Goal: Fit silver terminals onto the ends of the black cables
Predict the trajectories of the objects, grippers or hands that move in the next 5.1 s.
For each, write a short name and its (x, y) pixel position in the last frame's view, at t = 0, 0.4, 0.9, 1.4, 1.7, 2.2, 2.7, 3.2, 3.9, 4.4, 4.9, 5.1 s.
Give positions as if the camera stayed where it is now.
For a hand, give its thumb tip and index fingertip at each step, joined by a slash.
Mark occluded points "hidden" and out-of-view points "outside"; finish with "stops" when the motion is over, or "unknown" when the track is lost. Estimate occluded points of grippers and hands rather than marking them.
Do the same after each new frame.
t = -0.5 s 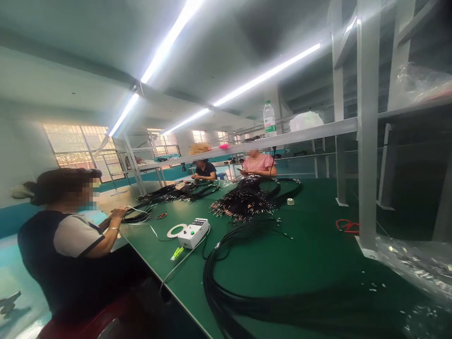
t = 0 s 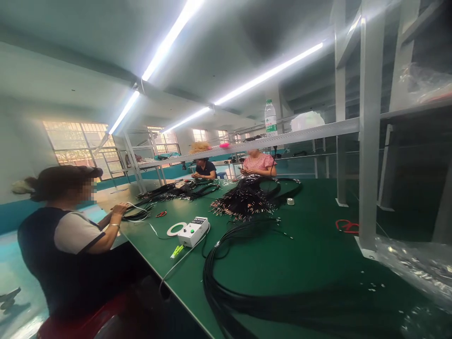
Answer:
black cable: hidden hidden hidden hidden hidden (338, 309) (330, 309) outside outside outside outside outside

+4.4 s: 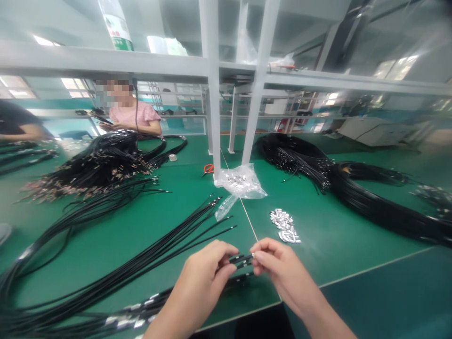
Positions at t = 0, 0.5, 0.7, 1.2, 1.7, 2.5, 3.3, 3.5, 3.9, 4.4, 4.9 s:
black cable: (236, 260) (236, 258) (240, 258) (225, 271) (240, 261) (248, 263) (239, 267) (256, 269) (214, 283) hidden hidden
black cable: hidden hidden hidden hidden hidden (194, 243) (194, 243) (194, 243) (194, 243) (194, 243) (222, 240)
silver terminal sleeve: (252, 256) (245, 256) (238, 261) hidden hidden hidden hidden hidden hidden hidden hidden
silver terminal sleeve: hidden hidden hidden hidden (279, 223) (263, 252) (243, 266) (248, 275) (150, 312) hidden hidden
left hand: (231, 264)/(239, 260) (240, 261)/(242, 261) (231, 269)/(232, 272) (223, 277)/(223, 273) (239, 266)/(241, 269) (240, 271)/(251, 263) (244, 272)/(248, 264) (250, 280)/(247, 278) (150, 309)/(153, 313) (210, 240)/(212, 236) (217, 242)/(217, 246)
right hand: (254, 252)/(251, 255) (250, 250)/(249, 253) (251, 253)/(249, 259) (254, 259)/(253, 268) (285, 228)/(282, 229) (267, 253)/(266, 249) (249, 262)/(248, 266) (254, 270)/(255, 268) (256, 255)/(257, 260) (291, 221)/(290, 225) (282, 235)/(280, 235)

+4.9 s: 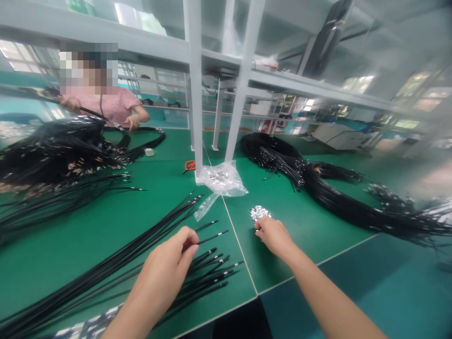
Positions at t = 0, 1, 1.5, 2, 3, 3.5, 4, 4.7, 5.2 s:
black cable: (200, 242) (219, 262) (220, 263) (218, 261) (221, 265) (223, 267) (223, 270) (221, 272) (191, 287)
silver terminal sleeve: (257, 229) (236, 253) (229, 261) (216, 263) hidden hidden hidden hidden hidden
silver terminal sleeve: hidden hidden hidden hidden (248, 246) (235, 258) (231, 262) (218, 276) hidden
left hand: (194, 245)/(194, 249) (210, 266)/(222, 263) (207, 271)/(223, 263) (207, 267)/(212, 270) (214, 271)/(223, 270) (214, 274)/(226, 268) (211, 274)/(225, 273) (218, 279)/(220, 277) (134, 318)/(132, 320)
right hand: (261, 232)/(259, 232) (238, 254)/(236, 257) (231, 259)/(229, 262) (221, 258)/(220, 260) (250, 245)/(247, 241) (238, 257)/(240, 256) (232, 260)/(235, 257) (225, 273)/(226, 268) (230, 264)/(231, 266)

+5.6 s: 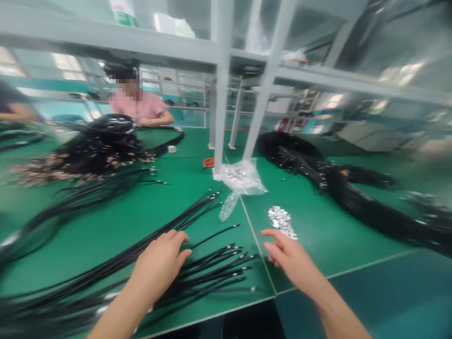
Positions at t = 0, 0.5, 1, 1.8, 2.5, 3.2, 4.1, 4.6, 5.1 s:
black cable: (205, 240) (213, 238) (238, 256) (248, 254) (247, 259) (244, 258) (249, 257) (245, 263) (249, 268)
silver terminal sleeve: hidden hidden hidden (263, 247) (248, 259) hidden hidden hidden hidden
silver terminal sleeve: hidden hidden hidden hidden hidden (275, 221) (260, 247) (251, 260) (243, 271)
left hand: (185, 249)/(187, 245) (211, 241)/(213, 240) (231, 265)/(235, 262) (239, 262)/(248, 257) (242, 262)/(245, 265) (243, 261)/(243, 268) (240, 265)/(254, 256) (238, 265)/(250, 249) (245, 274)/(244, 271)
right hand: (269, 242)/(264, 238) (280, 223)/(278, 224) unknown

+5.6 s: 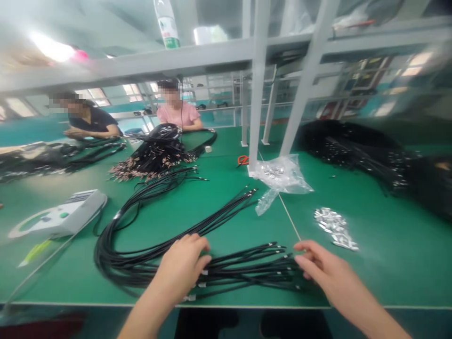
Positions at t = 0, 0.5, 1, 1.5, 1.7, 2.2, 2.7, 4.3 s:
black cable: hidden hidden (243, 196) (283, 216) (299, 252) (301, 256) (293, 259) (248, 215)
silver terminal sleeve: hidden hidden (327, 216) (311, 242) (323, 250) (324, 250) (312, 262) hidden
left hand: (206, 255)/(210, 255) (223, 219)/(225, 221) (250, 205)/(250, 192) (281, 224)/(289, 215) (294, 263)/(309, 251) (292, 263)/(310, 258) (289, 267)/(307, 260) (266, 213)/(270, 229)
right hand: (302, 252)/(300, 250) (339, 225)/(334, 229) (330, 220)/(329, 224) (316, 243)/(310, 241) (330, 251)/(326, 251) (330, 249)/(326, 249) (310, 263)/(312, 266) (322, 220)/(319, 221)

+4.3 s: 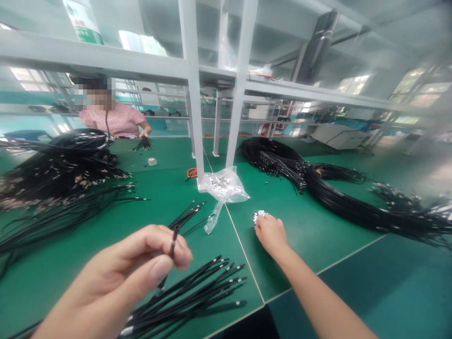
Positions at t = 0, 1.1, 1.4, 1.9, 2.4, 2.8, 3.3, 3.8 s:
black cable: (172, 248) (239, 266) (232, 269) (239, 264) (226, 269) (212, 282) (205, 281) hidden
silver terminal sleeve: hidden (251, 260) (237, 269) (237, 266) (209, 285) outside hidden hidden
left hand: (183, 246)/(188, 262) (228, 269)/(243, 269) (232, 271)/(240, 257) (240, 271)/(236, 270) (209, 294)/(205, 296) outside (130, 284)/(134, 282) (150, 256)/(151, 247)
right hand: (259, 227)/(256, 229) (250, 261)/(249, 262) (236, 267)/(237, 267) (239, 258)/(240, 266) (243, 254)/(243, 262) (249, 253)/(251, 255) (258, 257)/(257, 249) (261, 239)/(259, 236)

